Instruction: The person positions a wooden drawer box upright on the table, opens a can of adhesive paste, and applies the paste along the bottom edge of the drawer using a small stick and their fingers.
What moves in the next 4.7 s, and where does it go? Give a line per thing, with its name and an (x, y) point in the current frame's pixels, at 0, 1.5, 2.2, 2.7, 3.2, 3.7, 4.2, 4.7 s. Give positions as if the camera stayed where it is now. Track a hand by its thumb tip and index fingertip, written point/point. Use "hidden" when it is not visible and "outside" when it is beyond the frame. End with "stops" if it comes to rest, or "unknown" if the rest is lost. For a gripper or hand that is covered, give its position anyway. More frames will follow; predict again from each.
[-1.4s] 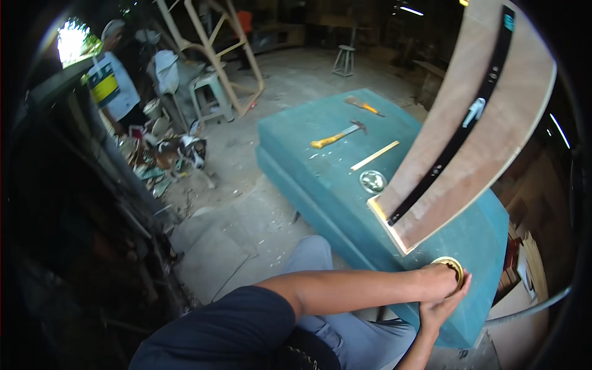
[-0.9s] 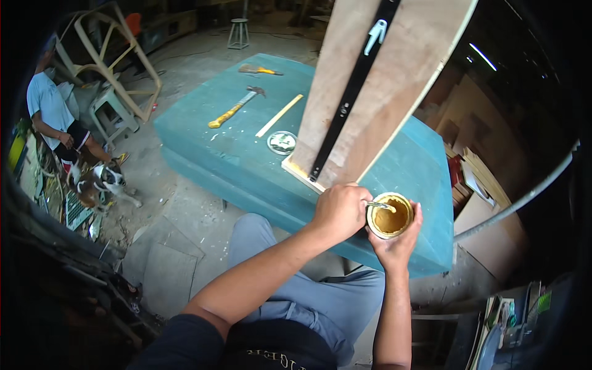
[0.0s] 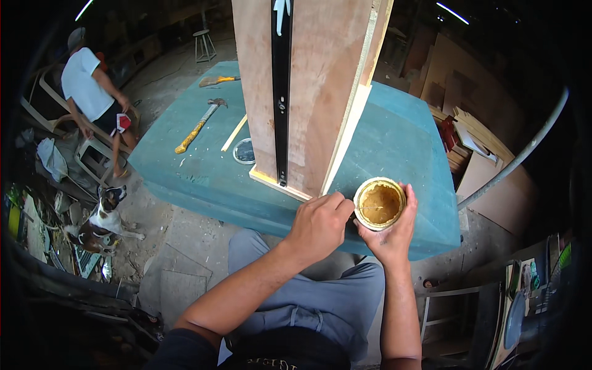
open can of yellow paste: (379, 203) (378, 202) (395, 200) (390, 200) stops
small yellow-handled metal applicator: hidden (365, 201) (267, 200) (283, 193) (283, 191) (283, 205) (305, 205) (314, 203)
left hand: (338, 217)/(350, 207) (344, 210)/(358, 198) (266, 202)/(269, 199) (273, 199)/(287, 196) (270, 195)/(284, 193) (273, 213)/(275, 209) (314, 216)/(307, 211) (320, 203)/(309, 199)
right hand: (359, 222)/(409, 184) (361, 221)/(406, 182) (390, 213)/(424, 175) (385, 200)/(417, 173) (385, 200)/(416, 173) (386, 199)/(418, 170) (387, 193)/(410, 167) (387, 193)/(410, 167)

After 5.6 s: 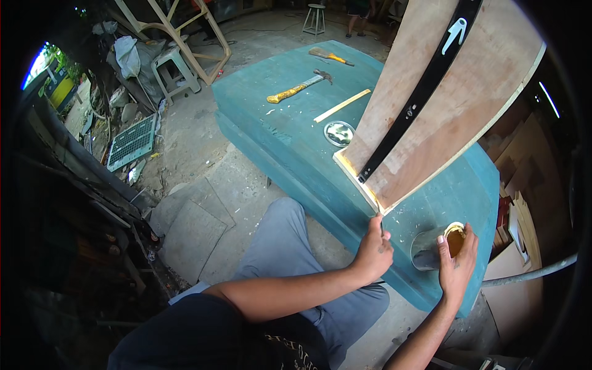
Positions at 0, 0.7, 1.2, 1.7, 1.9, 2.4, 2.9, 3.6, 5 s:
small yellow-handled metal applicator: (380, 219) (385, 220) (378, 231) (359, 193) (359, 190) (360, 191) (360, 192) (365, 196) (355, 191)
left hand: (385, 242)/(380, 216) (389, 241)/(383, 215) (374, 254)/(377, 228) (345, 193)/(363, 197) (346, 192)/(363, 195) (342, 185)/(355, 188) (348, 190)/(357, 188) (355, 199)/(365, 195) (348, 186)/(352, 186)

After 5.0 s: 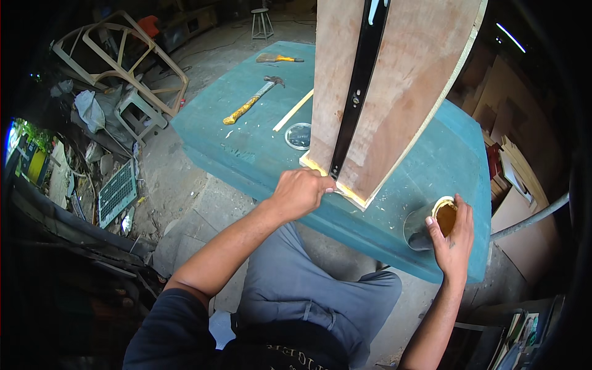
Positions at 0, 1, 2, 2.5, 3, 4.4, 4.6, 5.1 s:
small yellow-handled metal applicator: (332, 190) (324, 190) (335, 198) (333, 188) (338, 189) hidden hidden (407, 211)
left hand: (324, 187)/(328, 186) (314, 195)/(324, 190) (313, 204)/(326, 196) (314, 189)/(329, 186) (315, 190)/(332, 189) (418, 241)/(427, 232) (417, 239)/(423, 232) (394, 202)/(404, 200)
right hand: (430, 220)/(457, 197) (429, 221)/(457, 198) (426, 221)/(456, 197) (427, 222)/(456, 198) (426, 221)/(462, 198) (411, 237)/(453, 218) (408, 233)/(451, 215) (400, 230)/(455, 209)

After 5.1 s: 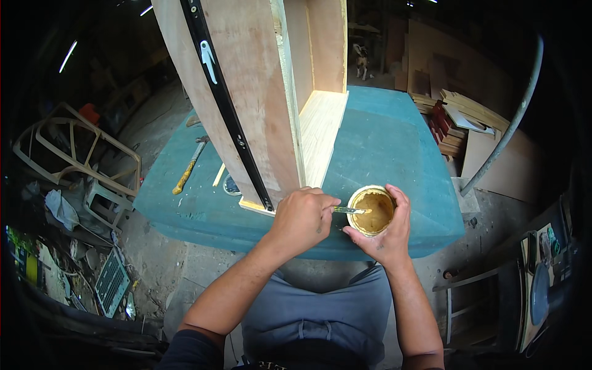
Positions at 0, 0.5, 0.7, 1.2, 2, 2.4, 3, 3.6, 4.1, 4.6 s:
small yellow-handled metal applicator: (342, 210) (282, 225) (273, 222) (279, 216) (282, 218) (278, 214) (285, 216) (288, 218) (279, 219) (279, 216)
left hand: (325, 208)/(335, 201) (271, 224)/(276, 223) (259, 226)/(267, 221) (271, 227)/(286, 219) (274, 228)/(288, 219) (257, 223)/(273, 214) (267, 221)/(283, 214) (271, 223)/(285, 216) (259, 224)/(276, 218) (261, 224)/(276, 218)
right hand: (348, 228)/(390, 186) (359, 223)/(399, 184) (361, 217)/(401, 179) (364, 218)/(402, 180) stops

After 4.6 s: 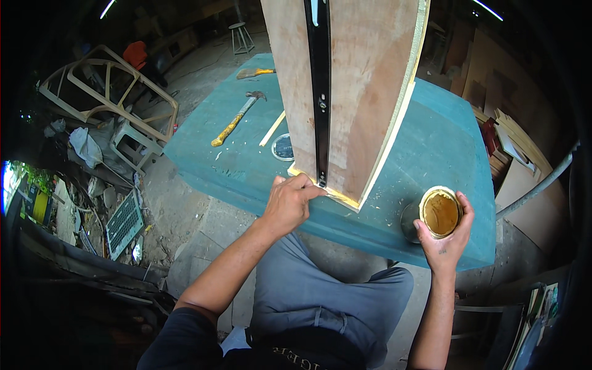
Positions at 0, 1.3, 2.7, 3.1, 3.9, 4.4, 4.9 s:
small yellow-handled metal applicator: (327, 193) (318, 195) (313, 182) (328, 193) (333, 196) (341, 202) (317, 190)
left hand: (305, 197)/(323, 195) (300, 201)/(320, 195) (300, 192)/(318, 187) (309, 197)/(327, 193) (320, 201)/(330, 199) (320, 203)/(334, 200) (295, 196)/(309, 188)

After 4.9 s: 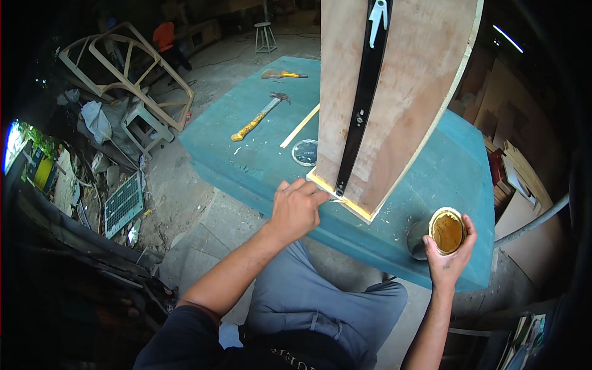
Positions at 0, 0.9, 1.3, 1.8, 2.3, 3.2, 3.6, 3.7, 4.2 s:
open can of yellow paste: (440, 233) (440, 233) (441, 234) (439, 234) (434, 233) (424, 233) (425, 231) (427, 232) (433, 232)
small yellow-handled metal applicator: (332, 198) (330, 195) (337, 203) (351, 209) (428, 229) (418, 236) (413, 239) (427, 217) (440, 229)
left hand: (310, 201)/(325, 196) (313, 197)/(323, 195) (316, 204)/(328, 203) (336, 208)/(347, 207) (410, 235)/(423, 227) (409, 220)/(408, 214) (400, 229)/(401, 223) (406, 228)/(409, 223) (421, 221)/(419, 215)
right hand: (426, 237)/(465, 216) (425, 238)/(465, 217) (424, 238)/(465, 216) (420, 240)/(463, 219) (411, 241)/(459, 218) (398, 239)/(446, 217) (399, 237)/(449, 217) (401, 237)/(452, 217) (408, 240)/(456, 216)

